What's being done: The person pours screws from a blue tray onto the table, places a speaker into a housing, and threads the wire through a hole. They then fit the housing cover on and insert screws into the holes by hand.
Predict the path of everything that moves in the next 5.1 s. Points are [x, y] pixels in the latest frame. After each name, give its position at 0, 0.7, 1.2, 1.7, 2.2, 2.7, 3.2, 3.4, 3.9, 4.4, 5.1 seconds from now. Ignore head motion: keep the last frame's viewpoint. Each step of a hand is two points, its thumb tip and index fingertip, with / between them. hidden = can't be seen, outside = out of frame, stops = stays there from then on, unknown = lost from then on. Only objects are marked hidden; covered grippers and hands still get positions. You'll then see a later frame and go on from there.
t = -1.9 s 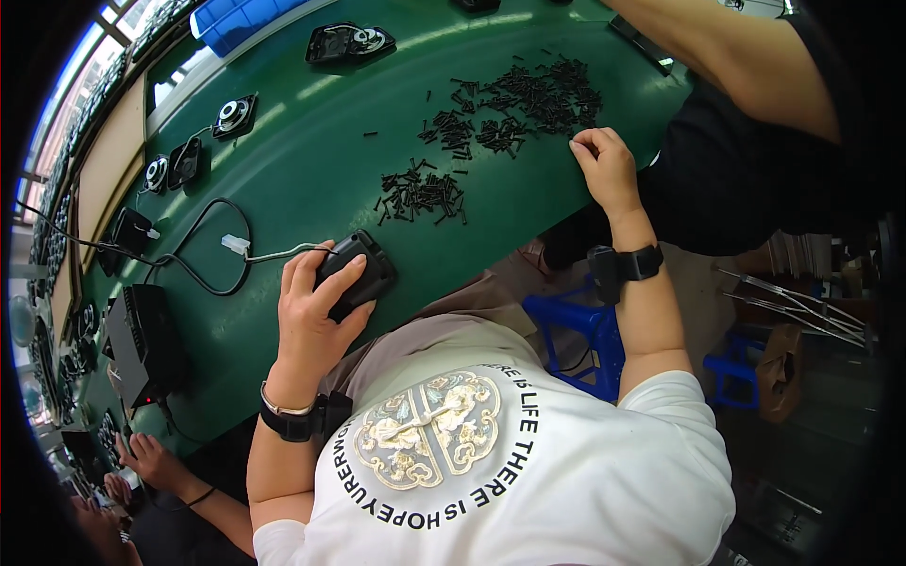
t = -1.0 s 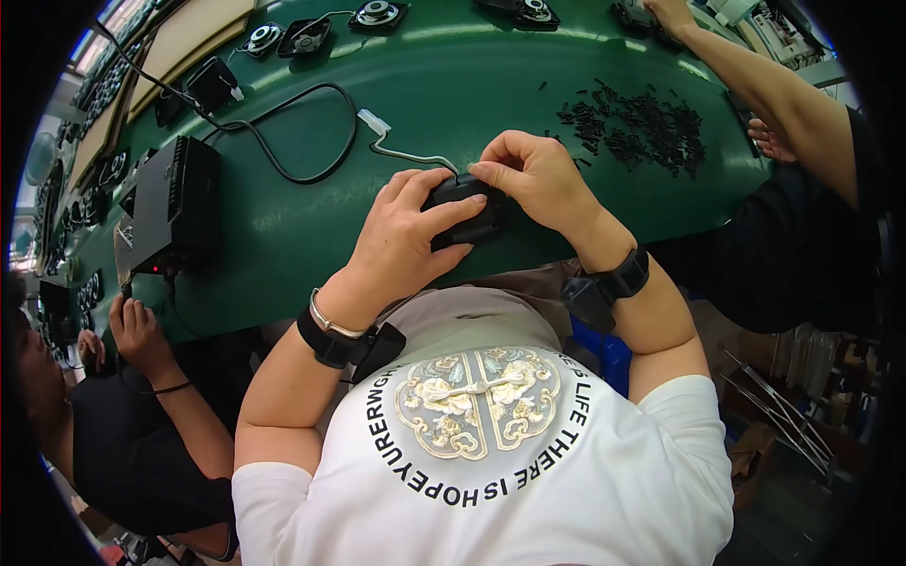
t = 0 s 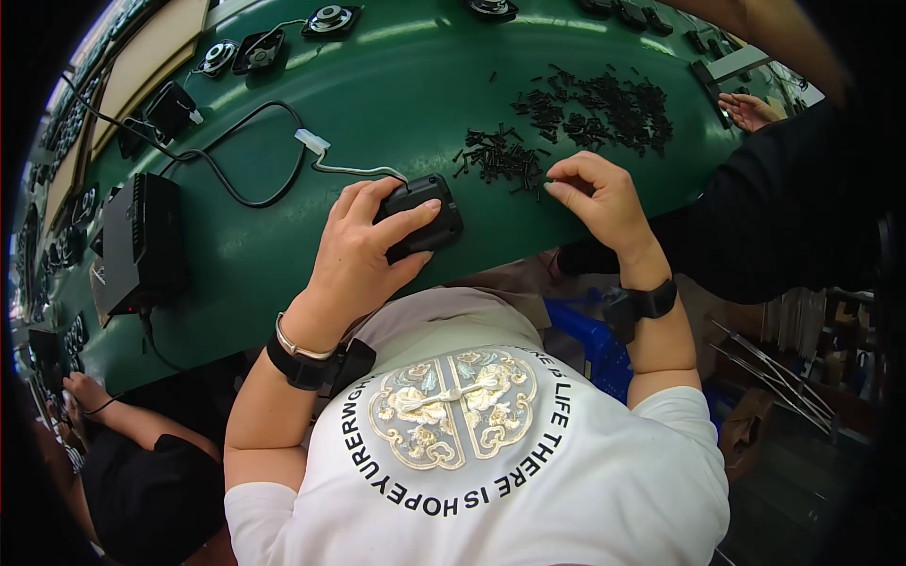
black speaker box with white wire: [420, 216] [415, 216] [418, 216] [420, 216] [422, 219] [421, 215] [423, 215] [422, 214] [418, 213] [422, 182] outside
small black screw: [493, 76] [493, 76] [493, 76] [493, 76] [493, 76] [468, 125] [439, 186] [427, 213] hidden hidden hidden
right hand: [548, 185]/[551, 173] [466, 233]/[467, 224] [463, 228]/[471, 220] [469, 172]/[463, 163] [407, 192]/[401, 185] [438, 146]/[426, 135] [461, 87]/[468, 82] [453, 211]/[450, 203] [432, 248]/[430, 239] [601, 181]/[608, 183] [590, 193]/[600, 195]

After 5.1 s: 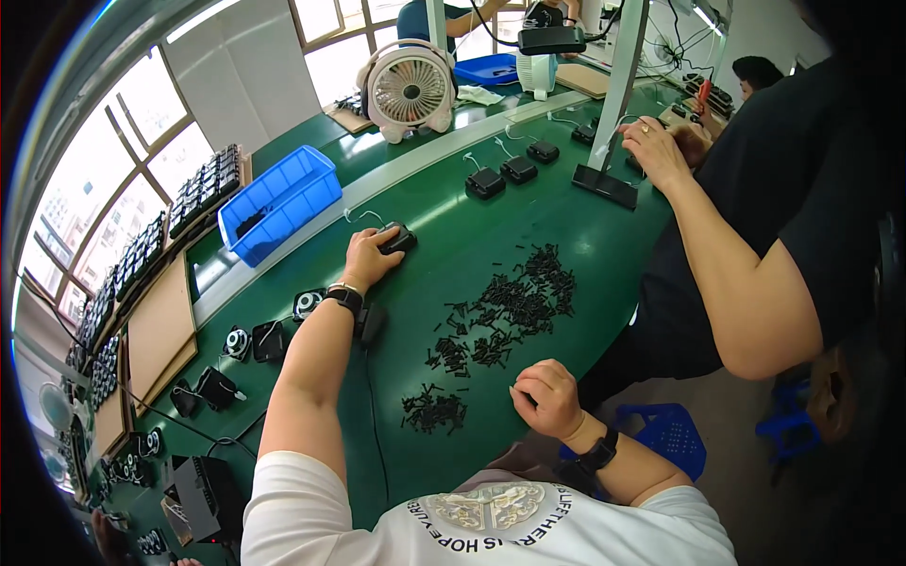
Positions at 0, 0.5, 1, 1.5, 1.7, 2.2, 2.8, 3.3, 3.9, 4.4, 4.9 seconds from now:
black plastic housing cover: [215, 388] [215, 388] [215, 388] [215, 388] [215, 388] [225, 374] [225, 380] [309, 469] [346, 477] [376, 479] [347, 457]
round speaker on black square plate: [238, 342] [238, 342] [238, 342] [238, 342] [238, 342] [245, 336] [232, 351] [369, 462] [374, 481] [357, 499] [337, 520]
left hand: [399, 258]/[394, 230] [401, 245]/[400, 229] [409, 237]/[412, 237] [261, 331]/[252, 320] [269, 355]/[261, 344] [248, 363]/[206, 361] [243, 381]/[211, 361] [277, 441]/[300, 416] [320, 460]/[341, 450] [356, 457]/[356, 452] [333, 433]/[333, 435]
right hand: [516, 389]/[522, 389] [518, 391]/[522, 392] [531, 364]/[534, 366] [377, 290]/[356, 269] [344, 283]/[317, 274] [262, 335]/[236, 321] [254, 359]/[234, 335] [390, 470]/[365, 424] [388, 488]/[362, 436] [394, 486]/[370, 418] [379, 455]/[347, 408]

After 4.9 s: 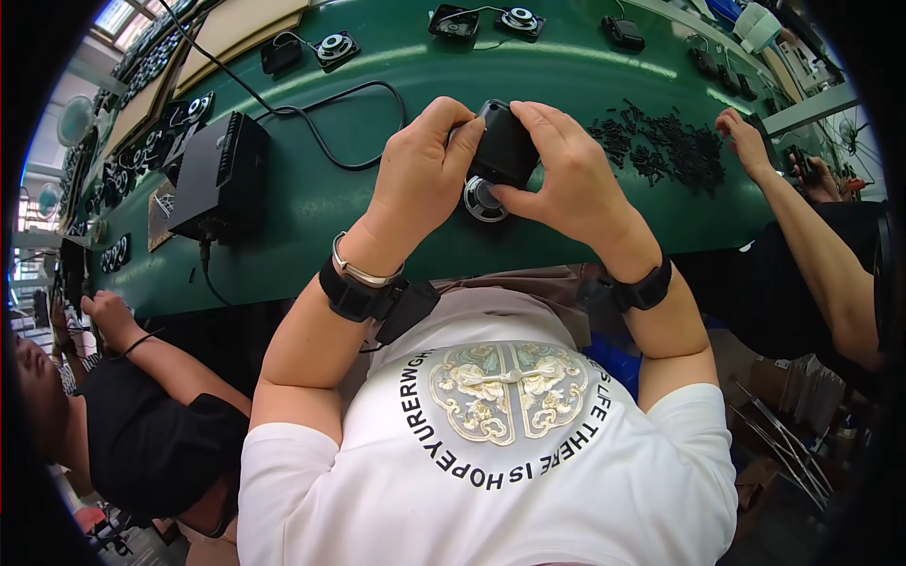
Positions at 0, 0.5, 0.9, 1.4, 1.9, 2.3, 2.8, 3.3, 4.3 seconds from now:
black plastic housing cover: [504, 144] [488, 189] [494, 196] [500, 198] [514, 197] [512, 200] [512, 200] [512, 201] [513, 208]
round speaker on black square plate: [487, 198] [487, 198] [487, 198] [467, 210] hidden hidden hidden hidden hidden
left hand: [474, 124]/[466, 130] [451, 129]/[459, 136] [429, 120]/[461, 103] [474, 223]/[520, 137] [506, 202]/[503, 159] [495, 176]/[484, 173] [495, 178]/[490, 172] [499, 179]/[494, 177] [487, 238]/[509, 151]
right hand: [501, 184]/[518, 104] [490, 223]/[504, 154] [495, 225]/[510, 161] [505, 228]/[513, 163] [521, 229]/[511, 162] [518, 228]/[510, 161] [515, 230]/[510, 164] [515, 231]/[510, 165] [533, 236]/[510, 176]

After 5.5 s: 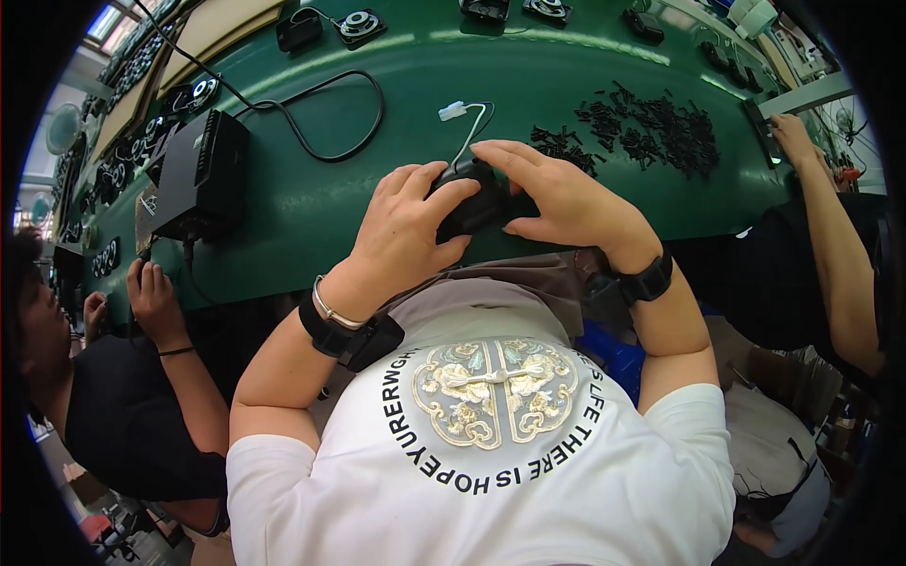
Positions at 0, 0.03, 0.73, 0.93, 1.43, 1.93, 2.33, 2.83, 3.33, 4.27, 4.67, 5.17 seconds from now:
left hand: [461, 236]/[474, 187] [460, 237]/[474, 187] [450, 242]/[465, 199] [446, 238]/[467, 197] [453, 242]/[480, 203] [458, 234]/[486, 195] stops
right hand: [503, 222]/[480, 153] [503, 219]/[475, 153] [489, 233]/[462, 170] [482, 231]/[466, 165] [483, 239]/[472, 169] [496, 239]/[485, 166] [598, 199]/[597, 188] [570, 196]/[569, 184] [498, 169]/[496, 158] [526, 161]/[525, 156] [513, 219]/[512, 212] [567, 206]/[570, 194]

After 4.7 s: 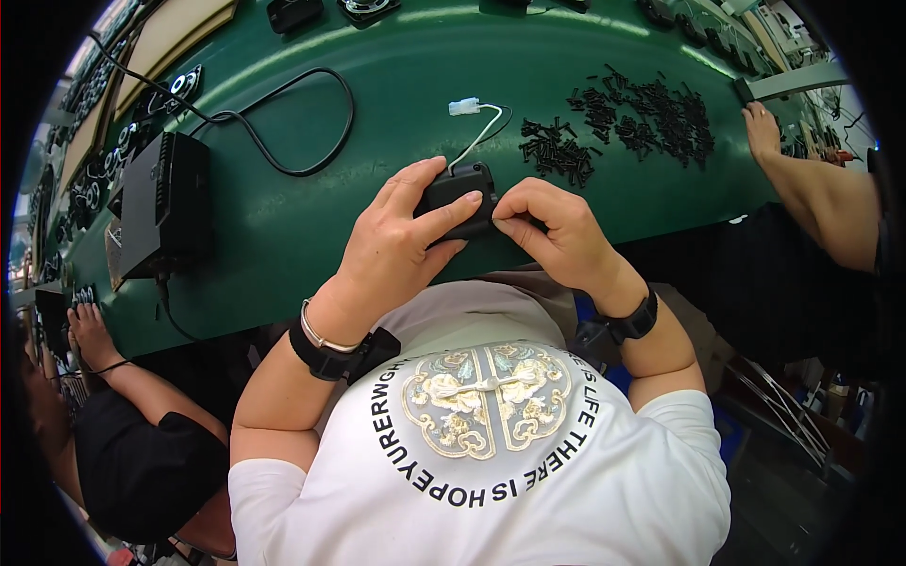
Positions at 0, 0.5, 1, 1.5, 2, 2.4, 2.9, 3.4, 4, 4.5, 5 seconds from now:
right hand: [503, 224]/[501, 216] [559, 204]/[563, 191] [582, 181]/[584, 173] [488, 235]/[489, 229] [457, 235]/[457, 230] [460, 237]/[466, 229] [599, 182]/[602, 172] [587, 179]/[592, 172] [485, 222]/[486, 216] [437, 176]/[436, 165] [603, 184]/[610, 179]

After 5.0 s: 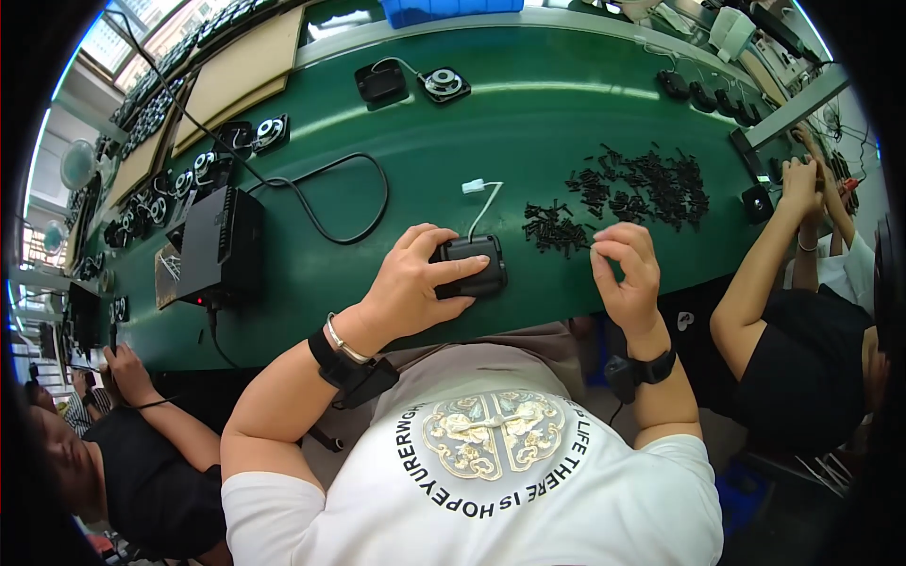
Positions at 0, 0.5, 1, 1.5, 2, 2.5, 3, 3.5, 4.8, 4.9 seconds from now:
black plastic housing cover: [469, 266] [557, 64] [562, 72] [563, 73] [568, 72] stops
black plastic housing cover: [235, 137] [235, 137] [235, 137] [235, 137] [235, 137] [235, 137] [235, 137] [235, 137] [389, 138] [394, 173]
round speaker on black square plate: [269, 132] [269, 132] [269, 132] [269, 132] [269, 132] [269, 132] [269, 132] [269, 132] [424, 211] [430, 236]
left hand: [460, 298]/[485, 259] [553, 84]/[558, 56] [560, 88]/[562, 69] [558, 74]/[560, 72] [553, 71]/[557, 76] [559, 96]/[566, 92] [406, 317]/[413, 307] [337, 343]/[342, 339] [367, 143]/[360, 125] [369, 170]/[366, 153]
right hand: [595, 253]/[599, 248] [623, 263]/[629, 262] [619, 267]/[624, 265] [615, 267]/[621, 267] [615, 263]/[622, 264] [614, 259]/[618, 261] [522, 167]/[515, 133] [307, 138]/[303, 96] [424, 226]/[442, 175] [430, 245]/[448, 192]

